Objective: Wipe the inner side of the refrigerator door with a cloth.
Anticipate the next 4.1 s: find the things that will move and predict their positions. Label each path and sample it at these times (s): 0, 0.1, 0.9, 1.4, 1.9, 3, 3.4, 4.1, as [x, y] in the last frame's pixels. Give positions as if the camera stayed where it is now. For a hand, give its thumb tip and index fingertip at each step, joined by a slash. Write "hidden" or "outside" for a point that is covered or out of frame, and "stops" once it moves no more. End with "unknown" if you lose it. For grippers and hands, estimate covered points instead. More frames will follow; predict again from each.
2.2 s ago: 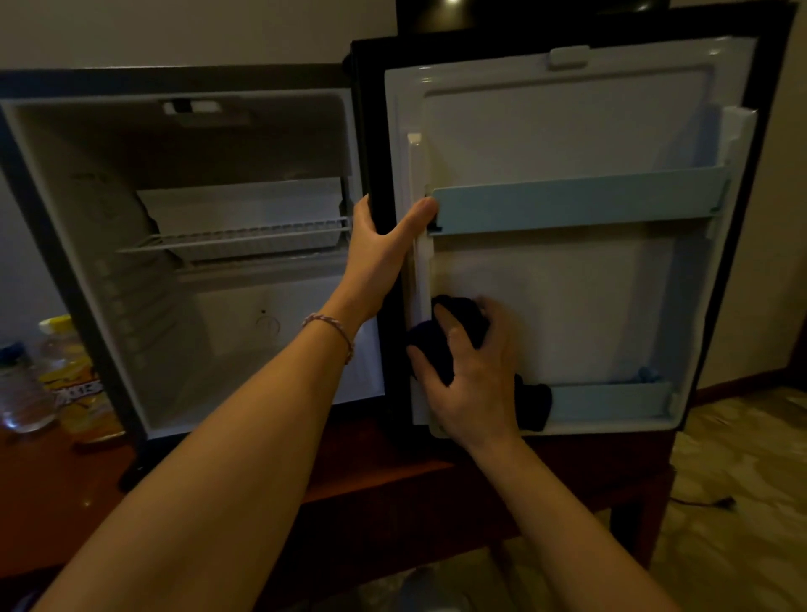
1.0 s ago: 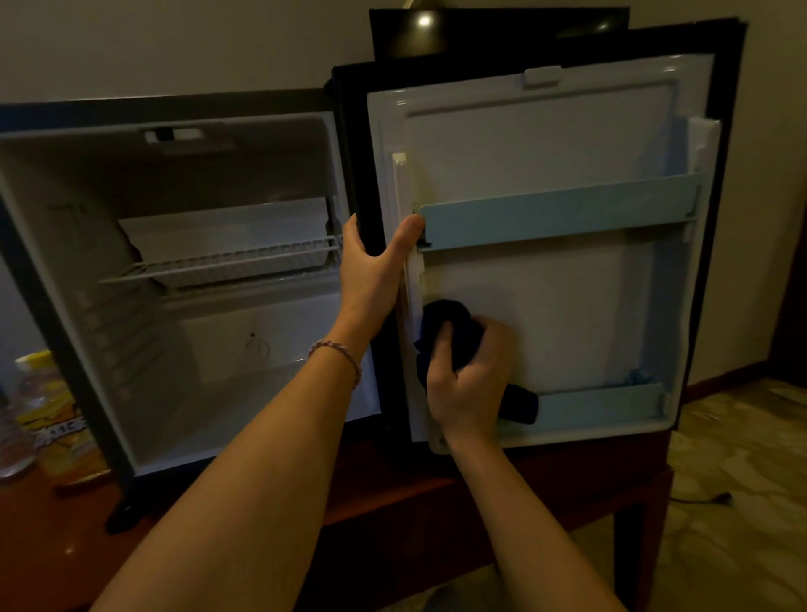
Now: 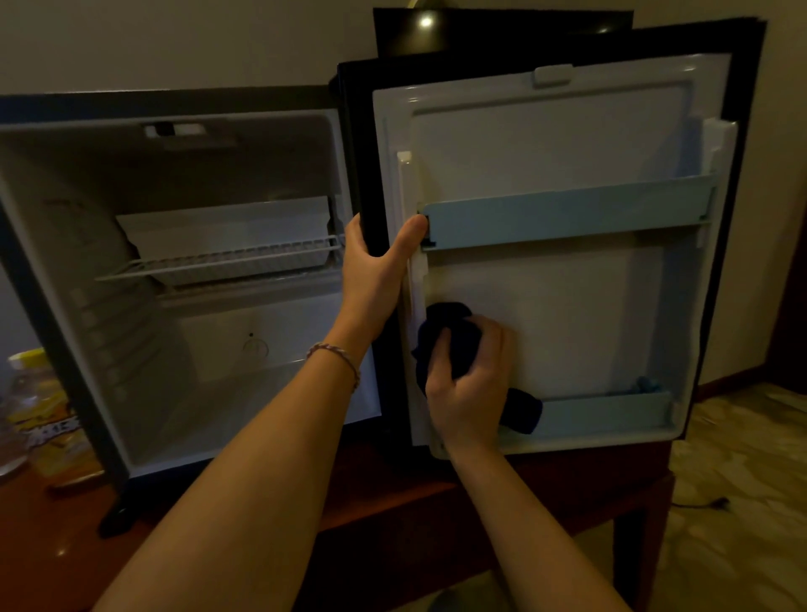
dark blue cloth: [456, 343] [457, 347] [447, 302] [445, 346] [441, 312] [503, 313] [515, 305] [540, 311]
left hand: [424, 219]/[381, 212] [426, 216]/[378, 212] [423, 219]/[388, 217] [418, 221]/[394, 215] [415, 222]/[393, 224] [416, 222]/[404, 234] [421, 221]/[397, 227] [425, 215]/[383, 226]
right hand: [443, 331]/[459, 319] [443, 339]/[461, 326] [429, 289]/[448, 276] [428, 333]/[448, 316] [418, 301]/[443, 282] [444, 284]/[474, 256] [463, 293]/[465, 259] [505, 274]/[518, 252]

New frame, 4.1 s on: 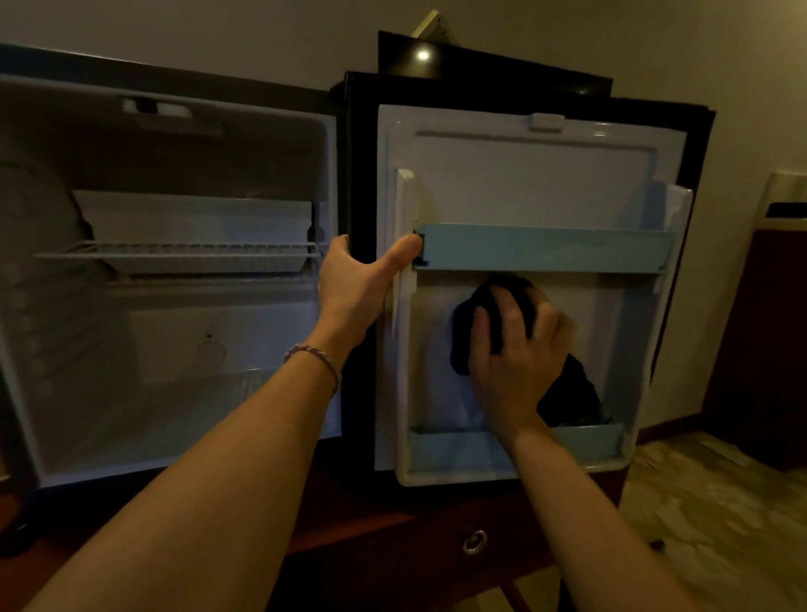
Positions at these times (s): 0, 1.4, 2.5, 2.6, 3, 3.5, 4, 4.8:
dark blue cloth: [517, 343] [483, 361] [572, 356] [559, 371] [486, 336] [467, 392] [470, 408] [498, 416]
left hand: [416, 234]/[368, 240] [407, 240]/[382, 246] [428, 281]/[373, 237] [434, 281]/[373, 237] [436, 277]/[364, 235] [430, 278]/[365, 234] [422, 278]/[368, 239] [423, 276]/[362, 235]
right hand: [486, 303]/[501, 283] [423, 326]/[439, 306] [579, 329]/[600, 318] [567, 343]/[587, 335] [469, 294]/[484, 287] [421, 380]/[430, 359] [419, 422]/[413, 388] [429, 418]/[423, 393]

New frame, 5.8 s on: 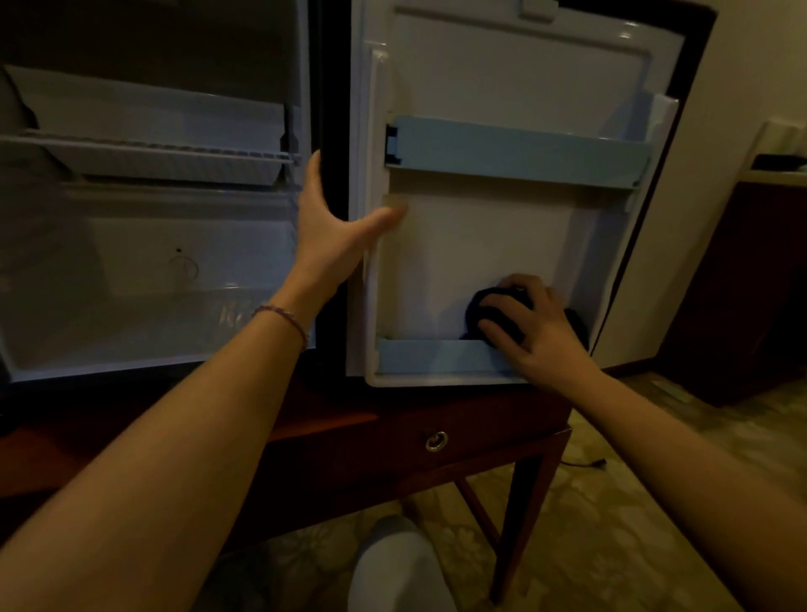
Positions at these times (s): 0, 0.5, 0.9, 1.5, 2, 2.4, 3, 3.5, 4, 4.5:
dark blue cloth: [513, 319] [451, 324] [495, 313] [467, 367] [409, 398] [478, 395] [408, 397] [484, 398] [592, 377] [579, 304]
left hand: [403, 205]/[321, 157] [383, 263]/[322, 200] [382, 265]/[320, 201] [378, 267]/[319, 205] [382, 268]/[322, 205] [385, 270]/[327, 205] [385, 269]/[327, 204] [381, 268]/[320, 205] [507, 342]/[493, 319] [514, 338]/[488, 359]
right hand: [486, 320]/[484, 302] [404, 325]/[405, 305] [504, 299]/[508, 283] [481, 338]/[493, 316] [376, 362]/[388, 338] [470, 347]/[482, 331] [384, 346]/[399, 336] [476, 346]/[488, 333] [618, 303]/[629, 302] [596, 221]/[646, 212]

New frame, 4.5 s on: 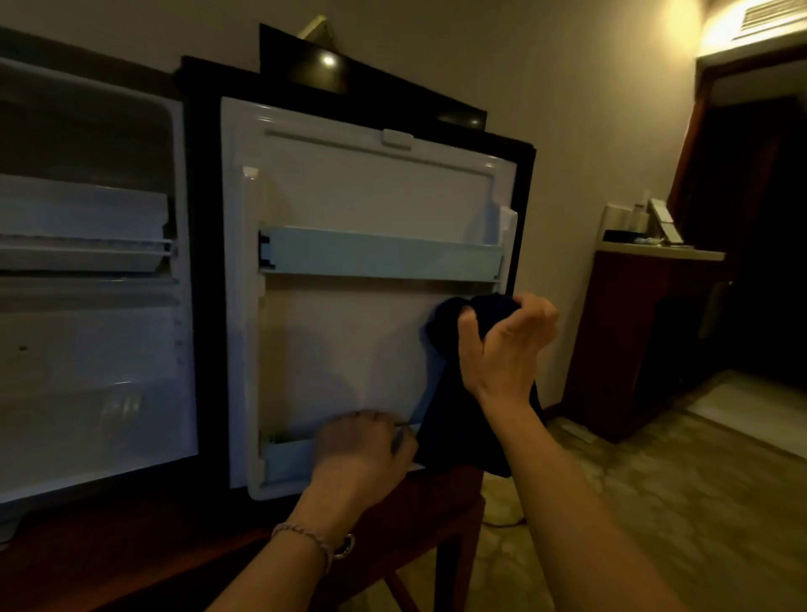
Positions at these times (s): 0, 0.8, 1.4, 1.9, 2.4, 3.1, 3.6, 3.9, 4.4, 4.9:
dark blue cloth: [464, 385] [466, 379] [461, 378] [462, 427] [463, 403] [464, 442] [472, 378] [468, 396] [462, 492] [447, 517]
left hand: [410, 422]/[387, 448] [410, 427]/[389, 424] [412, 434]/[389, 424] [408, 436]/[387, 428] [402, 434]/[386, 432] [404, 429]/[389, 433] [403, 433]/[385, 443] [402, 426]/[386, 433] stops
right hand: [469, 309]/[508, 300] [446, 333]/[489, 295] [473, 300]/[508, 280] [466, 368]/[504, 349] [473, 328]/[513, 313] [469, 381]/[504, 363] [483, 302]/[520, 286] [472, 326]/[512, 313] [492, 435]/[520, 428] [492, 443]/[508, 456]

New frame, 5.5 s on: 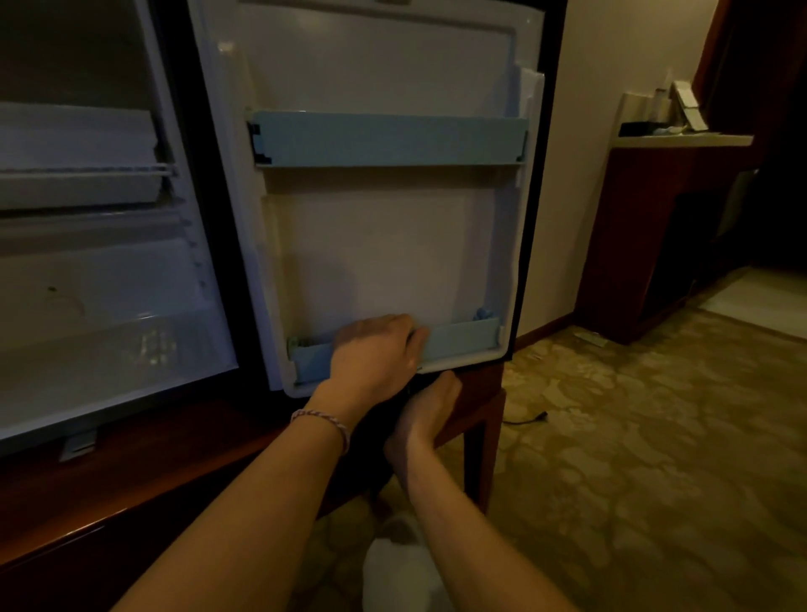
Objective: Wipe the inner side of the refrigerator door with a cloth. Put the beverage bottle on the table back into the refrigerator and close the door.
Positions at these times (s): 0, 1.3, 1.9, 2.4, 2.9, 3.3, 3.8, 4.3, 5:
dark blue cloth: [372, 448] [254, 472] [424, 396] [327, 414] [195, 438] outside outside outside outside
left hand: [423, 326]/[402, 345] [285, 278]/[202, 212] [296, 280]/[214, 224] [296, 283]/[210, 225] [225, 291]/[194, 258] outside outside outside outside
right hand: [440, 371]/[437, 364] [348, 393]/[337, 384] [487, 352]/[474, 348] unknown

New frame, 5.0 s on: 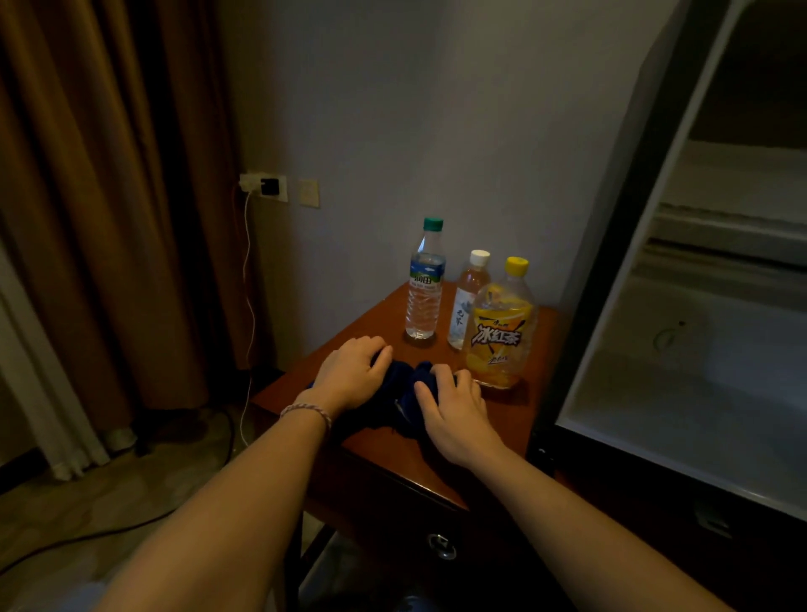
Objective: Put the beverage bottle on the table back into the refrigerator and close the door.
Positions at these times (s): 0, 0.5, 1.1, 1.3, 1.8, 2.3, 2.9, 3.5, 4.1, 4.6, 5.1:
dark blue cloth: [396, 397] [414, 403] stops
clear water bottle with green cap: [425, 284] [425, 284] [429, 279] [428, 278] [415, 284] [461, 289] [675, 341] [661, 330] [645, 329] [648, 316] [635, 310]
iced tea bottle with yellow cap and label: [501, 328] [501, 328] [497, 322] [496, 321] [484, 332] [546, 360] outside [769, 374] [736, 371] [716, 354] [694, 338]
left hand: [390, 345]/[379, 367] [445, 275]/[423, 252] [452, 280]/[418, 258] [444, 279]/[416, 256] [436, 286]/[409, 256] [509, 287]/[461, 246] [747, 355]/[691, 306] [707, 339]/[667, 298] [690, 362]/[632, 320] [674, 353]/[649, 339] [652, 343]/[636, 331]
right hand: [419, 382]/[429, 377] [468, 305]/[534, 275] [460, 312]/[532, 287] [457, 321]/[529, 289] [442, 335]/[513, 289] [492, 362]/[588, 294] [750, 392]/outside [712, 361]/outside [735, 402]/[760, 383] [708, 378]/[741, 366] [683, 358]/[718, 351]

